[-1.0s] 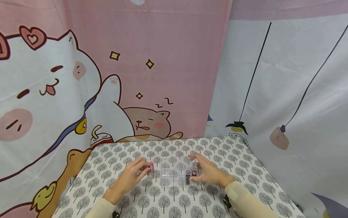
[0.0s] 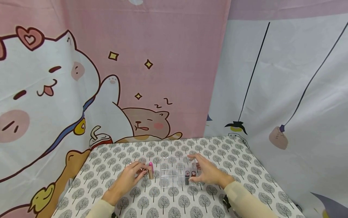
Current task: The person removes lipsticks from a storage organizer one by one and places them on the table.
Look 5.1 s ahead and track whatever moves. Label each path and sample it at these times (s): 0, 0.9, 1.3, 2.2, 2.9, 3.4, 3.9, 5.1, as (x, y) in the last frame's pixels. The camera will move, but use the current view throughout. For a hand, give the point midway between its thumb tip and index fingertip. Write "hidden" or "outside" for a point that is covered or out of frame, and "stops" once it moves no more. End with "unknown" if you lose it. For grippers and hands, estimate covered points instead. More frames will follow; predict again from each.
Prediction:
left hand: (151, 171) (150, 170) (150, 170) (155, 168) (168, 168) (181, 170) (189, 172) (193, 175)

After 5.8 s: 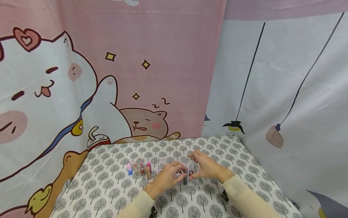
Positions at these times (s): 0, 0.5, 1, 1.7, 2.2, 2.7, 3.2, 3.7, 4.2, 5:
black lipstick tube: (185, 177) (185, 175) (184, 173) (181, 171) (175, 171) (170, 171) (164, 171) (156, 171) (149, 173) (141, 175)
left hand: (191, 174) (190, 171) (189, 169) (186, 167) (179, 167) (174, 167) (166, 169) (159, 169) (151, 170) (144, 171)

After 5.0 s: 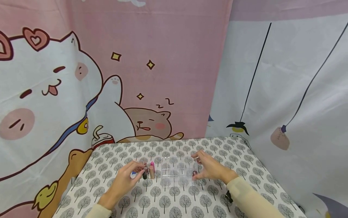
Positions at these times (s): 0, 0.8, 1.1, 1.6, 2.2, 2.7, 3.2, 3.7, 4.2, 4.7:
left hand: (147, 170) (144, 171) (143, 170) (142, 170) (142, 170) (142, 170) (143, 169) (149, 167) (160, 167) (172, 167)

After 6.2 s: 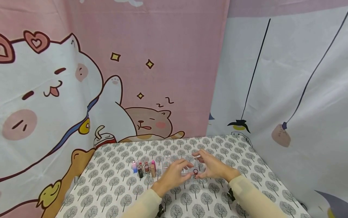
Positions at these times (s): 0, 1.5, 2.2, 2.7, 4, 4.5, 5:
dark red lipstick in clear case: (195, 173) (195, 173) (195, 172) (194, 169) (177, 166) (171, 167) (166, 165)
left hand: (197, 171) (201, 171) (201, 171) (199, 167) (183, 163) (176, 164) (171, 163)

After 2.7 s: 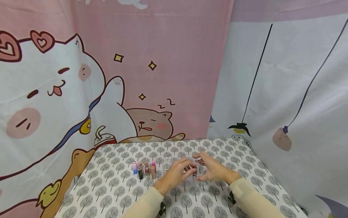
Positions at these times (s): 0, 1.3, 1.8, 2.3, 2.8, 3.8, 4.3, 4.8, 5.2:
dark red lipstick in clear case: (194, 171) (178, 168) (171, 169) (166, 167) (160, 167) (146, 171) (139, 172) (132, 171) (131, 171)
left hand: (200, 169) (184, 165) (176, 166) (172, 164) (166, 164) (153, 171) (144, 172) (138, 170) (137, 169)

